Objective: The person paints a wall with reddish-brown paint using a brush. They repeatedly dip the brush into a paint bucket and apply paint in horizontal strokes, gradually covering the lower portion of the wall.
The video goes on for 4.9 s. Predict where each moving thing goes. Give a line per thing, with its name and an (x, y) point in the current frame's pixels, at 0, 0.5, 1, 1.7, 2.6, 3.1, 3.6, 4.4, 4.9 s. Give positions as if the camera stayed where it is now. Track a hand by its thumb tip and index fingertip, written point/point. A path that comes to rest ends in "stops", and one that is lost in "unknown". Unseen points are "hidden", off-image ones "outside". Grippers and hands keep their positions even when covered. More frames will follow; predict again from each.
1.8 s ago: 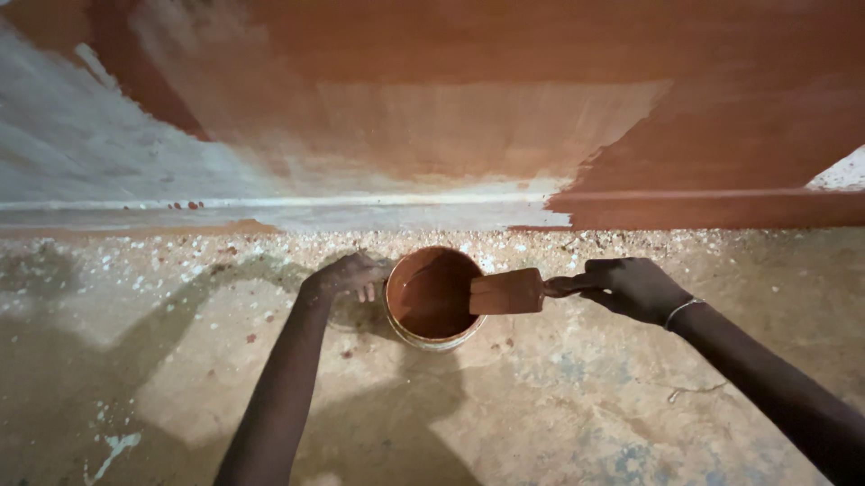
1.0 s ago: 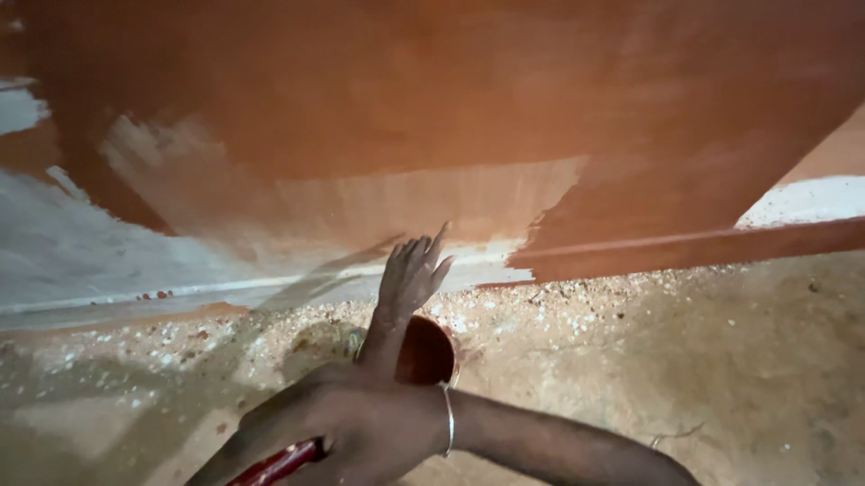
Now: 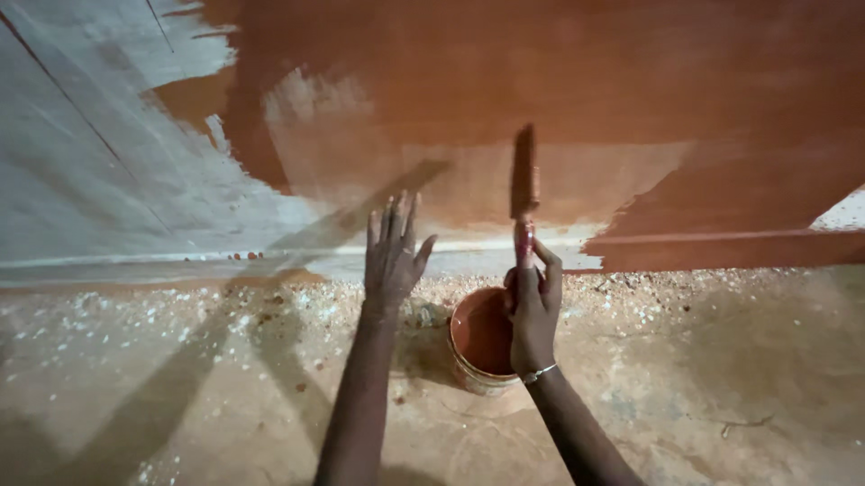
paintbrush with red handle: (524, 216) (468, 192) (357, 201) (353, 195) (499, 187) (396, 169) (336, 186) (451, 182) (456, 197)
left hand: (435, 239)/(414, 197) (437, 245)/(421, 207) (429, 249)/(415, 215) (433, 253)/(418, 219) (435, 240)/(414, 202) (434, 242)/(414, 208) (368, 234)/(383, 198) (444, 243)/(426, 205) (474, 243)/(465, 204)
right hand: (521, 263)/(520, 242) (471, 240)/(475, 221) (392, 239)/(390, 221) (384, 236)/(385, 216) (471, 231)/(485, 215) (412, 215)/(413, 213) (366, 215)/(371, 188) (466, 228)/(468, 207) (475, 245)/(476, 224)

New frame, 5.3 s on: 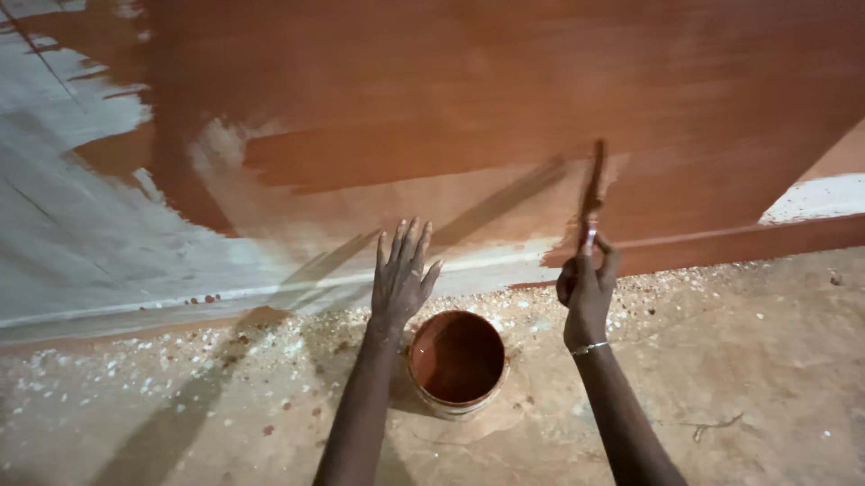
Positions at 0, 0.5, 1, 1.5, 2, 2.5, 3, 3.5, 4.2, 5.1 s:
paintbrush with red handle: (591, 213) (555, 209) (596, 207) (658, 196) (512, 215) (389, 218) (439, 193) (468, 182) (520, 176) (509, 186)
left hand: (442, 264)/(428, 224) (491, 257)/(480, 217) (529, 259)/(518, 221) (527, 247)/(515, 205) (505, 258)/(498, 221) (429, 258)/(425, 221) (399, 247)/(387, 212) (392, 250)/(375, 213) (420, 245)/(405, 208) (466, 245)/(459, 201)
right hand: (578, 246)/(581, 235) (580, 240)/(567, 222) (612, 249)/(611, 231) (643, 233)/(644, 223) (537, 253)/(534, 232) (427, 257)/(423, 234) (433, 232)/(443, 224) (451, 220)/(460, 210) (504, 220)/(513, 207) (519, 226)/(527, 212)

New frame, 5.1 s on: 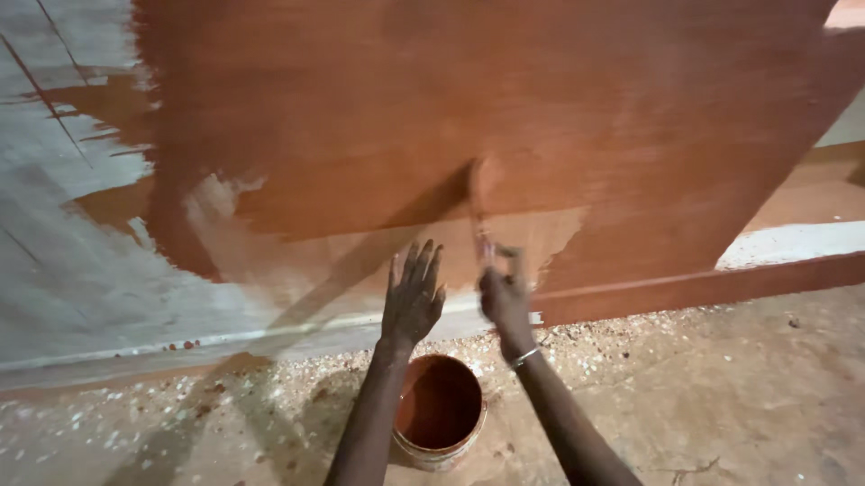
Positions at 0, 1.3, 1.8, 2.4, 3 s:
paintbrush with red handle: (481, 229) (638, 236) (643, 202) (653, 214) (623, 232)
left hand: (444, 285)/(436, 244) (495, 284)/(490, 249) (525, 280)/(520, 243) (561, 282)/(557, 244) (570, 286)/(567, 250)
right hand: (492, 267)/(499, 254) (632, 265)/(632, 260) (647, 234)/(645, 224) (669, 248)/(665, 235) (650, 270)/(640, 256)

